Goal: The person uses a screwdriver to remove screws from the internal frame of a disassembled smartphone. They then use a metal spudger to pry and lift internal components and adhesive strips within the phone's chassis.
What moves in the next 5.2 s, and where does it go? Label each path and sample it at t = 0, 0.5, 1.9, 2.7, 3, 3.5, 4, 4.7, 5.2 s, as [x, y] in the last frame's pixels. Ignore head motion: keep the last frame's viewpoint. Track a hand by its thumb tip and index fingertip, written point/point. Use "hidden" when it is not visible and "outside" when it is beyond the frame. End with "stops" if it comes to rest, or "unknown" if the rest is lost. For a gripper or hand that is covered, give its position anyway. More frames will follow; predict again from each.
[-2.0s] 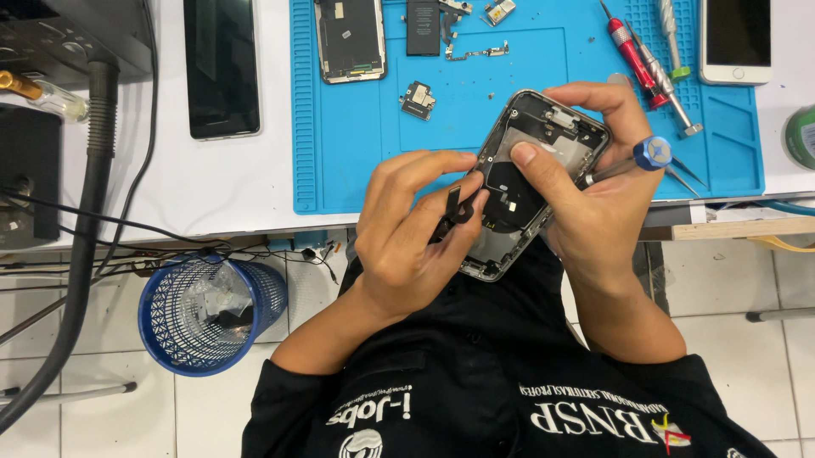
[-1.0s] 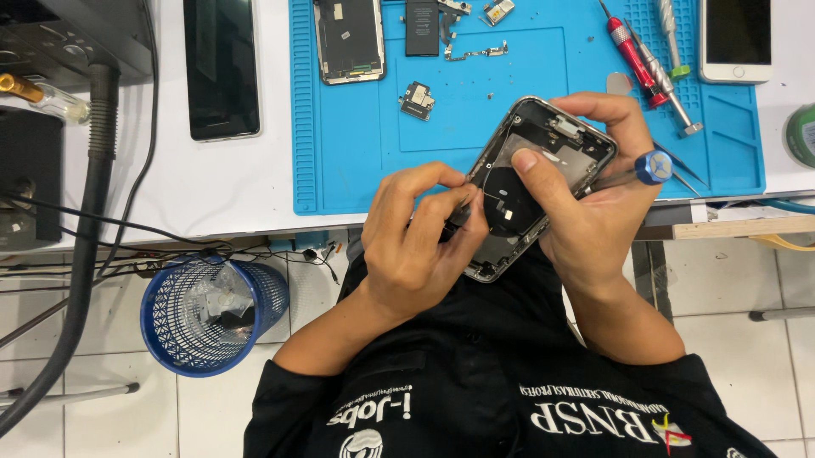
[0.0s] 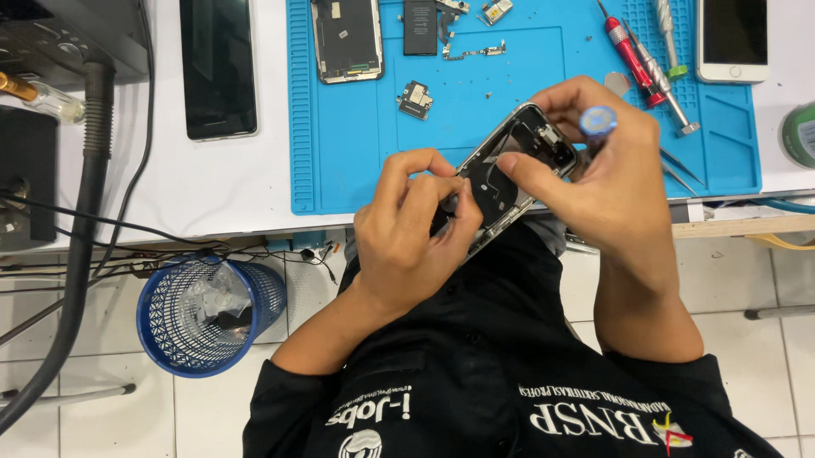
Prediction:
silver screwdriver with blue cap: [588, 150] [550, 149] [581, 154] [606, 151] [609, 154] [611, 153] [587, 150] [598, 150] [556, 149]
left hand: [459, 180]/[455, 189] [457, 180]/[458, 193] [456, 172]/[442, 184] [449, 184]/[441, 184] [453, 180]/[430, 163] [457, 181]/[459, 180] [464, 183]/[465, 181] [460, 176]/[476, 141] [455, 175]/[470, 141]
right hand: [501, 154]/[527, 118] [488, 152]/[523, 138] [509, 122]/[526, 140] [514, 127]/[551, 131] [516, 129]/[554, 131] [516, 127]/[556, 128] [507, 132]/[537, 136] [514, 127]/[546, 127] [492, 141]/[547, 130]

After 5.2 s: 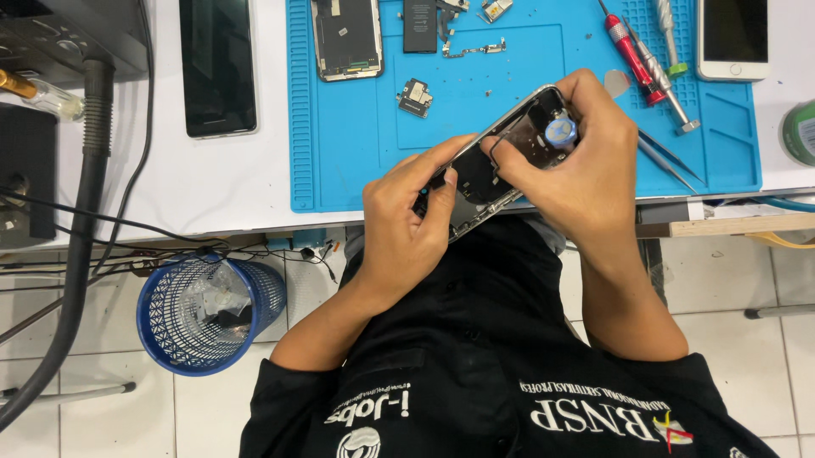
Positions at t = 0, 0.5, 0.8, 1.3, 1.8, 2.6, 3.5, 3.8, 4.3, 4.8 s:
open smartphone chassis: [494, 167] [491, 164] [489, 163] [485, 155] [482, 193] [478, 211] [487, 220] [491, 219] [484, 213] [482, 219]
silver screwdriver with blue cap: [555, 145] [573, 136] [586, 136] [600, 138] [598, 163] [587, 187] [599, 190] [602, 188] [591, 191] [593, 201]
left hand: [454, 171]/[470, 137] [448, 172]/[465, 136] [442, 168]/[458, 135] [454, 174]/[445, 121] [416, 145]/[446, 120] [435, 137]/[465, 132] [446, 174]/[469, 136] [436, 191]/[462, 129] [445, 187]/[469, 124] [438, 193]/[462, 123]
right hand: [491, 137]/[546, 126] [503, 118]/[524, 126] [508, 117]/[518, 115] [523, 121]/[526, 103] [513, 151]/[508, 136] [504, 171]/[501, 143] [514, 173]/[510, 145] [516, 171]/[513, 140] [511, 171]/[507, 141] [509, 177]/[508, 149]

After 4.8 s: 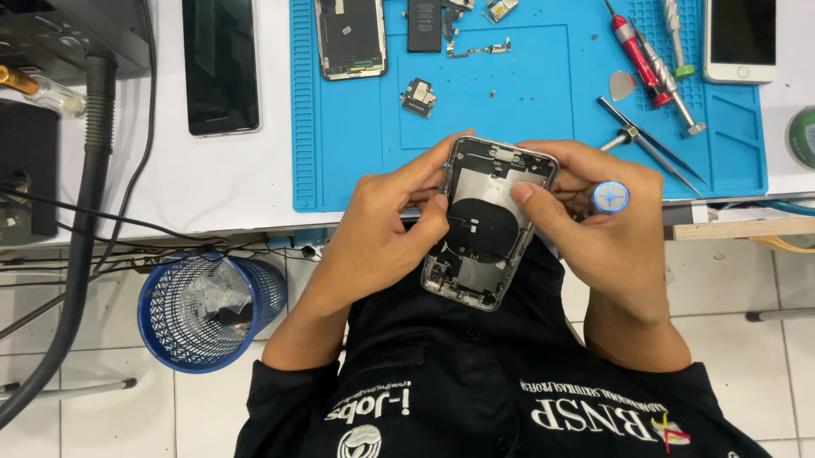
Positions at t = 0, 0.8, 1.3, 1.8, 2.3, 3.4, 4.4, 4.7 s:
open smartphone chassis: [488, 223] [486, 216] [486, 215] [488, 217] [438, 204] [441, 193] [447, 199] [448, 198]
silver screwdriver with blue cap: [600, 206] [590, 201] [589, 195] [588, 189] [627, 135] [628, 86] [551, 112] [550, 113]
left hand: [444, 197]/[468, 127] [445, 190]/[460, 129] [445, 195]/[465, 136] [462, 190]/[463, 138] [408, 146]/[421, 148] [427, 129]/[441, 129] [450, 144]/[448, 149] [446, 141]/[450, 146]
right hand: [516, 181]/[515, 153] [514, 177]/[514, 149] [514, 177]/[514, 149] [515, 175]/[513, 149] [602, 97]/[567, 112] [618, 70]/[621, 72] [548, 104]/[542, 102] [547, 106]/[542, 103]

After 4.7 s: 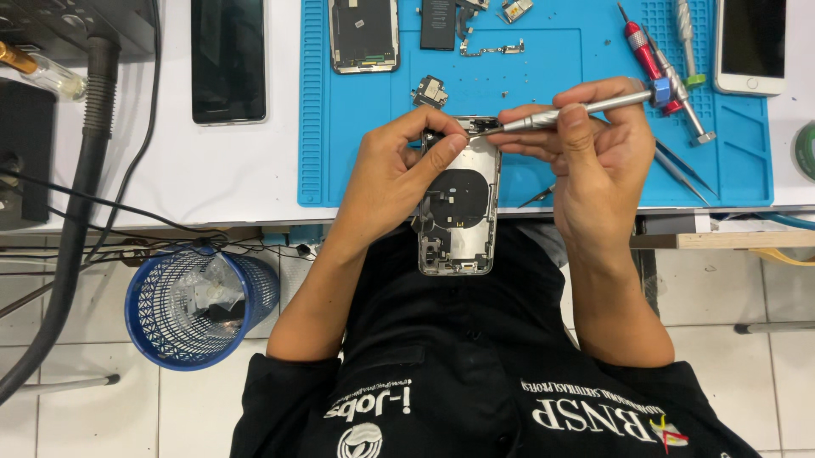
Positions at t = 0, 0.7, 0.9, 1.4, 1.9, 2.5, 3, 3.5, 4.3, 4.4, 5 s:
silver screwdriver with blue cap: [570, 112] [562, 128] [578, 125] [557, 139] [555, 135] [550, 120] [550, 130] [547, 129] [547, 126] stops
left hand: [461, 137]/[464, 143] [462, 141]/[463, 135] [465, 150]/[469, 128] [449, 153]/[454, 83] [449, 154]/[454, 82] [448, 155]/[456, 83] [447, 157]/[455, 83] [448, 157]/[456, 80] [447, 157]/[450, 66] [445, 157]/[447, 66] [445, 161]/[444, 61]
right hand: [569, 104]/[561, 103] [534, 129]/[590, 101] [550, 125]/[615, 102] [535, 139]/[571, 148] [535, 136]/[571, 142] [508, 144]/[563, 106] [516, 157]/[563, 106] [531, 137]/[574, 117] [516, 135]/[585, 124] [519, 160]/[533, 101] [525, 133]/[549, 113]

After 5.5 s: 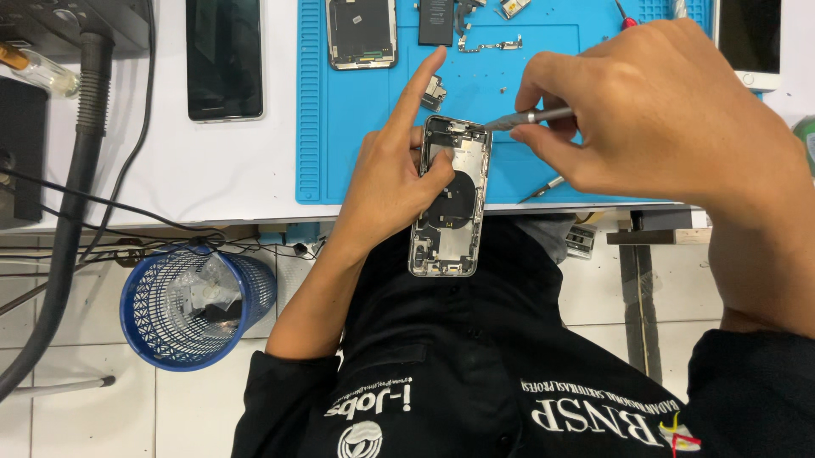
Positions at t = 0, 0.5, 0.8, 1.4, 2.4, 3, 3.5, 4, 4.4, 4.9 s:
silver screwdriver with blue cap: [544, 116] [574, 108] [621, 89] [620, 99] [573, 134] [563, 135] [565, 139] [552, 131] [546, 126] [530, 125]
left hand: [445, 154]/[438, 50] [446, 147]/[434, 48] [438, 145]/[453, 86] [442, 134]/[457, 133] [469, 141]/[465, 147] [463, 138]/[460, 136] [460, 150]/[462, 90] [458, 149]/[468, 116] stops
right hand: [529, 125]/[540, 111] [562, 122]/[569, 108] [612, 96]/[623, 88] [605, 103]/[622, 94] [562, 138]/[572, 129] [553, 148]/[557, 127] [559, 142]/[563, 141] [540, 132]/[540, 135] [532, 137]/[541, 121] [513, 125]/[598, 126]

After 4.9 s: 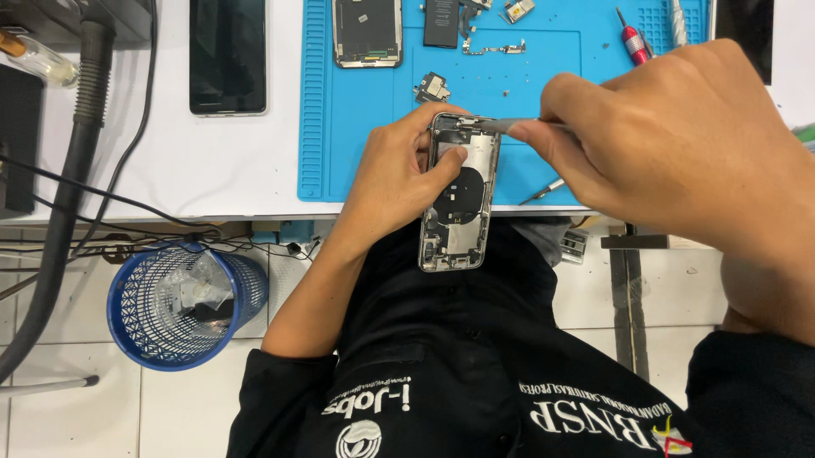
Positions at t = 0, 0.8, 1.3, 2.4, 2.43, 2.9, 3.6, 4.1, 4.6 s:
open smartphone chassis: [460, 192] [461, 194] [461, 195] [461, 196] [461, 196] [463, 190] [493, 207] [507, 203] [504, 206]
silver screwdriver with blue cap: [537, 127] [536, 122] [533, 121] [526, 125] [526, 127] [623, 101] [583, 155] [599, 174] [594, 182]
left hand: [464, 152]/[474, 120] [463, 153]/[472, 124] [461, 153]/[473, 125] [461, 154]/[473, 126] [461, 154]/[472, 125] [463, 151]/[473, 113] [498, 161]/[500, 121] [463, 166]/[490, 115] [463, 163]/[488, 121]
right hand: [521, 127]/[604, 130] [525, 139]/[528, 92] [504, 126]/[589, 122] [515, 127]/[549, 113] [513, 129]/[547, 114] [607, 116]/[635, 81] [525, 156]/[555, 195] [543, 158]/[563, 198] [540, 164]/[559, 202]

